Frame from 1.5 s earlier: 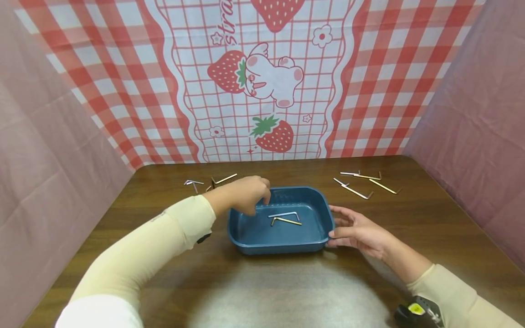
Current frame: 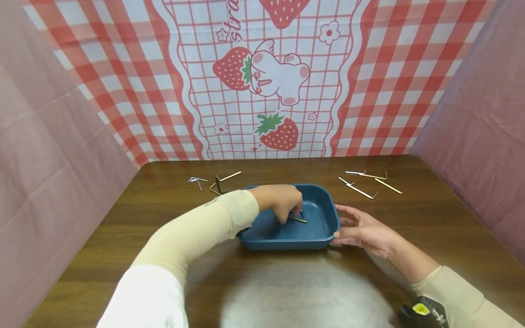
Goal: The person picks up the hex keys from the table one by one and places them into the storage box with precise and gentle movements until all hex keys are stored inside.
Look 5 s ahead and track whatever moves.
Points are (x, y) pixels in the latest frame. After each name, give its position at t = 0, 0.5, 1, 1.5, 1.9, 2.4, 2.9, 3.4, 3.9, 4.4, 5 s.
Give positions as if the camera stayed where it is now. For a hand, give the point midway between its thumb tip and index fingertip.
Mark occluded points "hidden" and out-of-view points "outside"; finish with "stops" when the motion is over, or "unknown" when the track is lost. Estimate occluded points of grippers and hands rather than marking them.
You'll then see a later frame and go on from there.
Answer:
left hand: (294, 216) (293, 213) (288, 206) (288, 200) (271, 189) (246, 182) (222, 178) (212, 183) (209, 182) (202, 183) (203, 191)

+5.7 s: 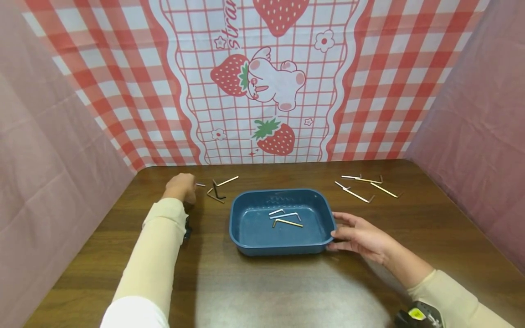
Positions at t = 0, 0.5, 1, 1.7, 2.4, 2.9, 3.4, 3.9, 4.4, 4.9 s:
silver hex key: hidden (207, 189) (221, 184) (256, 196) (292, 214) (297, 217) (297, 222) (299, 221) (294, 220) (294, 220)
left hand: (196, 195) (210, 189) (226, 186) (261, 197) (294, 216) (298, 218) (301, 219) (305, 219) (302, 215) (290, 211)

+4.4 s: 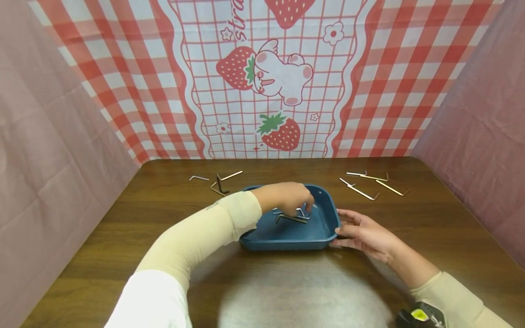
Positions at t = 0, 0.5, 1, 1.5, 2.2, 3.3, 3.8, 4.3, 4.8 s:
left hand: (306, 211) (294, 207) (277, 199) (250, 183) (217, 179) (205, 178) (206, 183) (204, 186) (209, 186)

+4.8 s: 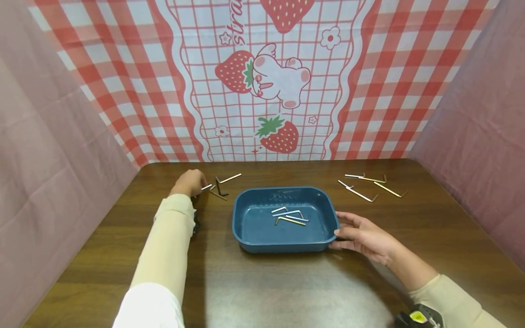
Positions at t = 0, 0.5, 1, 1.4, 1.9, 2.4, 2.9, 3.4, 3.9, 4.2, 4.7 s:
silver hex key: (206, 187) (201, 189) (199, 188) (201, 188) (210, 190) (220, 189) (237, 188) (254, 194) (278, 202) (286, 213) (291, 219)
left hand: (208, 188) (204, 192) (202, 191) (203, 191) (216, 190) (225, 189) (241, 189) (258, 195) (280, 202) (287, 212) (291, 217)

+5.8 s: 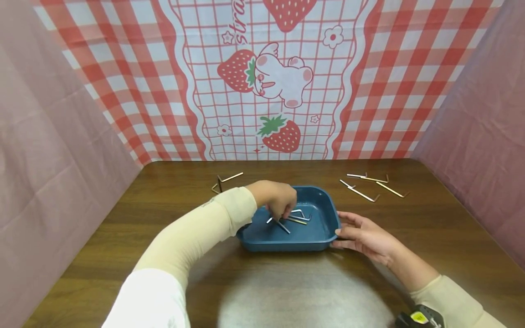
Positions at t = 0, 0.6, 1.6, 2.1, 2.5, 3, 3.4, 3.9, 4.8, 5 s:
gold hex key: (216, 190) (216, 190) (216, 190) (216, 190) (216, 190) (216, 190) (216, 190) (218, 195) (210, 202) (210, 204)
left hand: (283, 216) (282, 205) (276, 192) (253, 185) (232, 183) (221, 183) (218, 187) (220, 186) (218, 187) (219, 191)

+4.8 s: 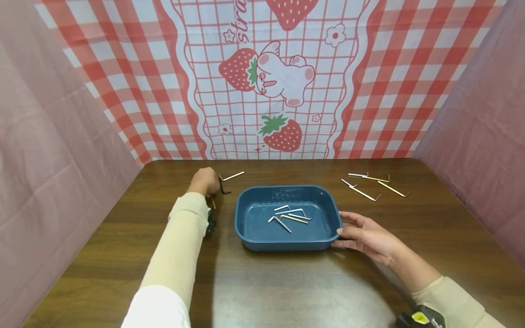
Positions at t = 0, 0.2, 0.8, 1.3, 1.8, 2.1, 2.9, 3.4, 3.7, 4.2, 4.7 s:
gold hex key: (213, 201) (213, 203) (209, 208) (207, 217) (209, 217) (215, 213) (217, 203) (220, 198) (224, 195) (240, 192) (270, 213)
left hand: (219, 186) (220, 190) (215, 191) (220, 203) (218, 205) (219, 201) (224, 191) (227, 184) (234, 183) (251, 180) (282, 200)

